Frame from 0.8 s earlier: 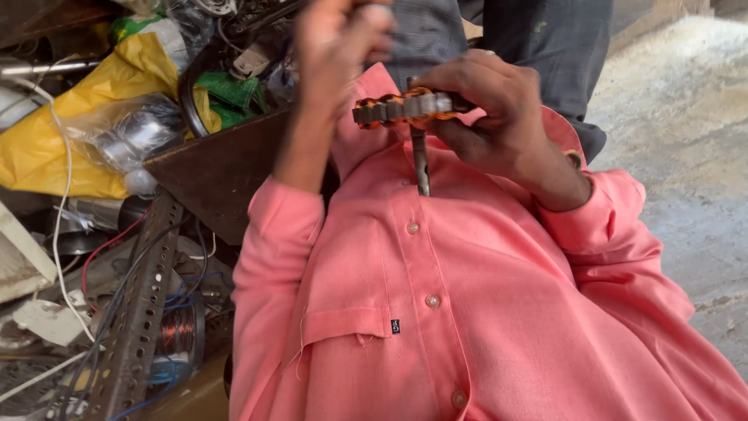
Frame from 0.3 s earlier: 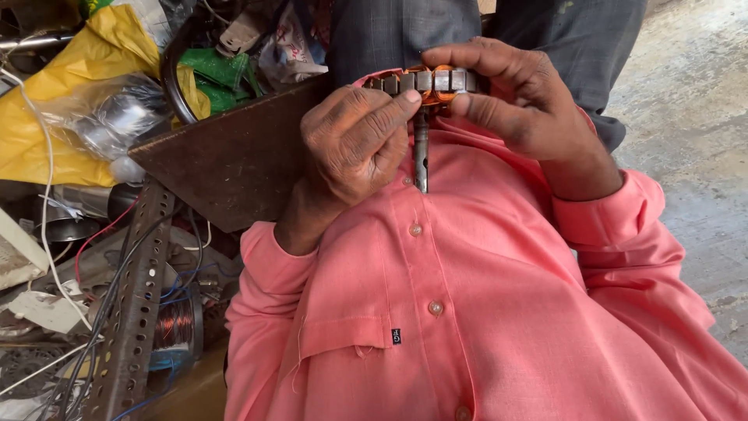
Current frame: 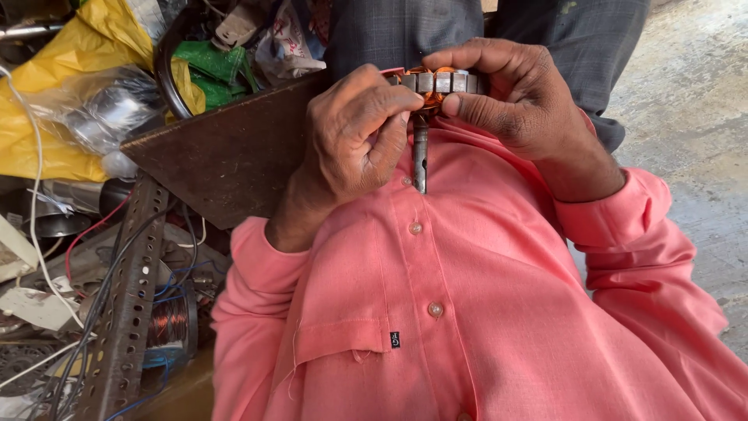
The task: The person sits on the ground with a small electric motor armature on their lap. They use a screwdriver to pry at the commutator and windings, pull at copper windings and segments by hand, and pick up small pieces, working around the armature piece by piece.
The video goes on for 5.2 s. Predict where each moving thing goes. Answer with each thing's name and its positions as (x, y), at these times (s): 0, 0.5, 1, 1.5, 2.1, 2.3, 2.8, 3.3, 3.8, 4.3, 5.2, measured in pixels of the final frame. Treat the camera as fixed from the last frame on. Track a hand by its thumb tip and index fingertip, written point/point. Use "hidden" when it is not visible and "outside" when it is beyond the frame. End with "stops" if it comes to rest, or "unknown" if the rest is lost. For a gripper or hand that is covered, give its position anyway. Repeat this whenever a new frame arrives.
small white insulation strip: hidden (387, 100) (413, 97) (419, 106) (439, 99) (439, 100) (435, 109) (424, 105) (419, 115) (426, 105) (435, 93)
left hand: (403, 109)/(412, 94) (393, 99)/(395, 86) (409, 107)/(410, 95) (399, 119)/(414, 113) (423, 109)/(430, 101) (425, 108)/(430, 101) (417, 119)/(424, 111) (414, 115)/(420, 107) (407, 123)/(418, 119) (416, 125)/(426, 107) (430, 94)/(430, 57)
right hand: (448, 104)/(432, 64) (438, 100)/(434, 63) (432, 109)/(426, 69) (433, 125)/(434, 67) (457, 134)/(471, 93) (453, 135)/(464, 94) (458, 151)/(456, 107) (458, 137)/(444, 108) (460, 149)/(441, 114) (458, 149)/(438, 112) (439, 100)/(448, 69)

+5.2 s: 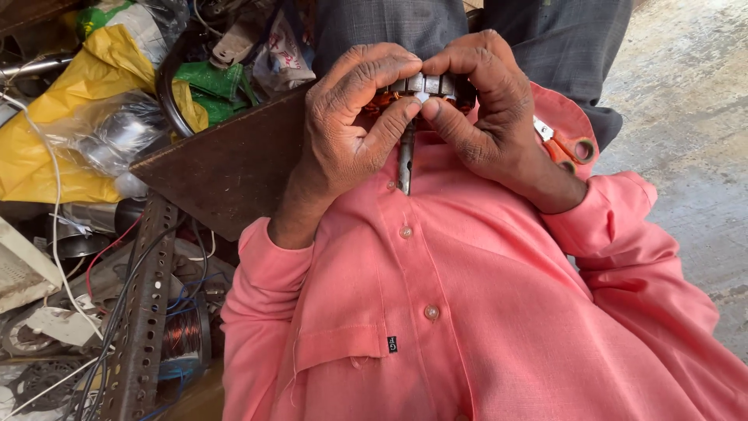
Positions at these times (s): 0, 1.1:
left hand: (416, 99)/(411, 63) (393, 103)/(409, 87)

